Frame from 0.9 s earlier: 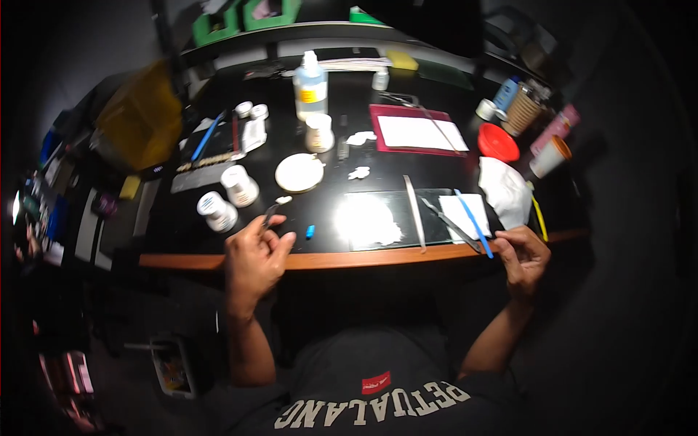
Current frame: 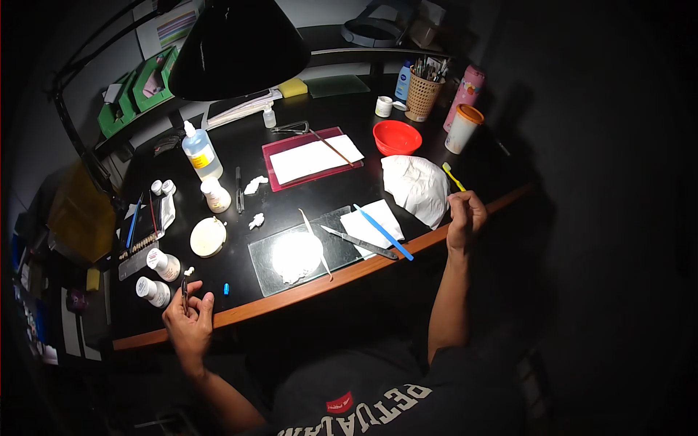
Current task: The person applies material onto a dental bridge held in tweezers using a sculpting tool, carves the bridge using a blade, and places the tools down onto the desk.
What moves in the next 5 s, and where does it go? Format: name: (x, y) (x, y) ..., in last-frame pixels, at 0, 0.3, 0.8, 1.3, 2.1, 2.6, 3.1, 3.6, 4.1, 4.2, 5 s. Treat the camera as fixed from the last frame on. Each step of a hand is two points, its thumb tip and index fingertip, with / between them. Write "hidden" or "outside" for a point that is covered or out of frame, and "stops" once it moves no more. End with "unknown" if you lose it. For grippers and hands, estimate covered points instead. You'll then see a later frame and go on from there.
metal tweezers with dental bridge: (185, 298) (186, 297) (187, 294) (190, 295) (190, 295) (190, 294) (187, 294) (208, 282) (286, 282) (283, 281) (329, 235)
left hand: (208, 295)/(199, 286) (208, 295)/(199, 287) (207, 296)/(200, 288) (209, 295)/(199, 287) (209, 295)/(198, 288) (209, 295)/(199, 288) (205, 294)/(196, 289) (214, 290)/(223, 279) (295, 291)/(302, 273) (295, 289)/(301, 271) (292, 320)/(256, 271)
right hand: (453, 195)/(449, 201) (447, 195)/(445, 201) (451, 196)/(447, 200) (456, 194)/(452, 197) (457, 195)/(453, 198) (458, 194)/(454, 198) (456, 193)/(453, 200) (451, 205)/(447, 205) (322, 315)/(321, 300) (320, 316)/(319, 303) (348, 271)/(346, 255)

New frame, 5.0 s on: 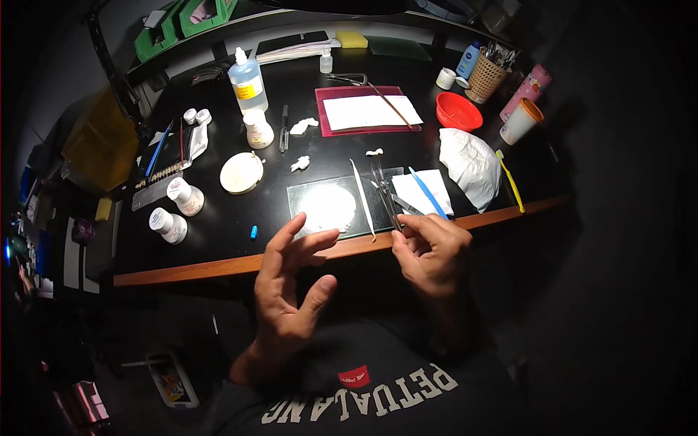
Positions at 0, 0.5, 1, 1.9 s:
left hand: (335, 280)/(302, 217) (241, 292)/(235, 270) (234, 292)/(234, 281) (292, 313)/(293, 297)
right hand: (398, 236)/(399, 219) (392, 208)/(394, 201) (396, 208)/(398, 204) (400, 213)/(404, 206)

